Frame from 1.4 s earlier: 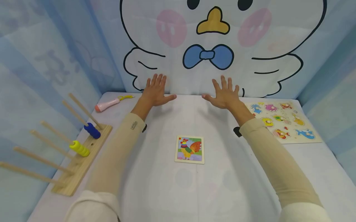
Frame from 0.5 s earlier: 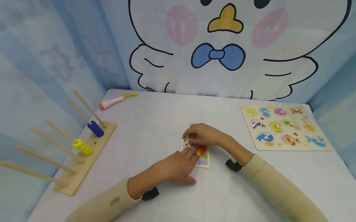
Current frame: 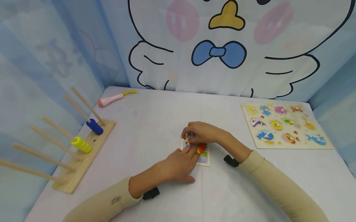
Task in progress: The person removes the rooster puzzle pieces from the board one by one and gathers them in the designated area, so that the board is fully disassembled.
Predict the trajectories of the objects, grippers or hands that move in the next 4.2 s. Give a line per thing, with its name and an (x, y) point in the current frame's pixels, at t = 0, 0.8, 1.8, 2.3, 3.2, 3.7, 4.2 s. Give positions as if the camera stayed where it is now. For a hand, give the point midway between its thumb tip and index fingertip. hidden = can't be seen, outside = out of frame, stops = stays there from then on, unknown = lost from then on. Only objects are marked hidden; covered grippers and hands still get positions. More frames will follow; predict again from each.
puzzle piece with rooster head and red sun: (188, 142) (188, 142) (189, 140) (210, 134) (217, 142) stops
right hand: (188, 140) (188, 140) (190, 138) (212, 132) (219, 139) (219, 140) (206, 135)

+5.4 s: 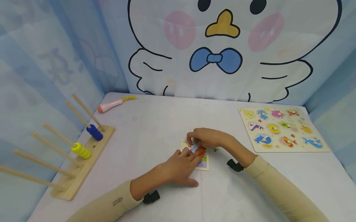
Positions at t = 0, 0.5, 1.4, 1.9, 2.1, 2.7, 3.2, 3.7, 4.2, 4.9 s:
puzzle piece with blue sky: (194, 147) (194, 147) (223, 146) stops
right hand: (195, 144) (197, 143) (226, 142) (229, 144) (229, 144) (228, 144) (223, 139) (201, 146) stops

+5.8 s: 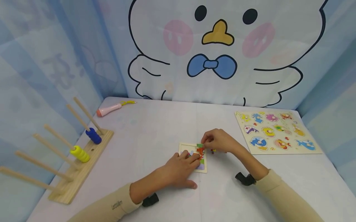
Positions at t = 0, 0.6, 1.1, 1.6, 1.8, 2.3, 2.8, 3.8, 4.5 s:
green and red tail puzzle piece: (201, 149) (234, 150) stops
right hand: (204, 145) (237, 146) (235, 147) (235, 147) (235, 147) (233, 144) (197, 148) (188, 152) (188, 153)

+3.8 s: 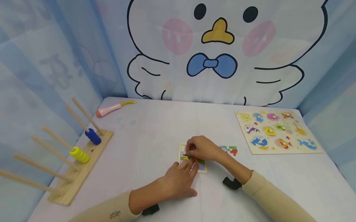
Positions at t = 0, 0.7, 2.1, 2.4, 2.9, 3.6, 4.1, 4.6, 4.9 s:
puzzle piece with rooster chest: (185, 155) (185, 155) (214, 158) stops
right hand: (189, 153) (189, 153) (217, 156) (217, 156) (217, 156) (203, 150) (195, 155) stops

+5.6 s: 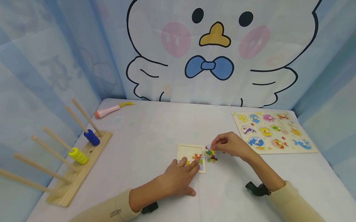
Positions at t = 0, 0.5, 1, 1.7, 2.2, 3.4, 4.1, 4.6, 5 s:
puzzle piece with green rooster wing: (210, 152) (222, 160) (222, 161) (221, 161) hidden hidden (222, 161) stops
orange and green puzzle piece: (197, 158) (197, 158) (197, 158) (197, 158) (197, 158) (197, 158) (232, 158) (233, 162) (233, 162)
right hand: (213, 147) (226, 156) (225, 157) (224, 156) (204, 155) (203, 154) (236, 155) (237, 159) (237, 159)

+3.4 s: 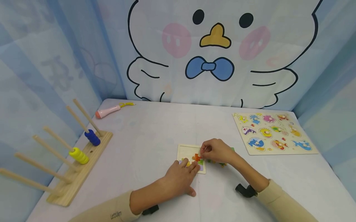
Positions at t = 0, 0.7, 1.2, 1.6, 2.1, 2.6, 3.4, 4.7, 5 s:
orange and green puzzle piece: (197, 158) (232, 159) (233, 162) (233, 162) (233, 162) (233, 162) (233, 163) (233, 163) hidden
purple corner puzzle piece: hidden hidden hidden hidden (183, 165) (183, 165) (182, 164) (182, 164) (192, 158)
right hand: (203, 154) (236, 156) (237, 159) (237, 159) (237, 160) (216, 155) (187, 162) (186, 163) (197, 156)

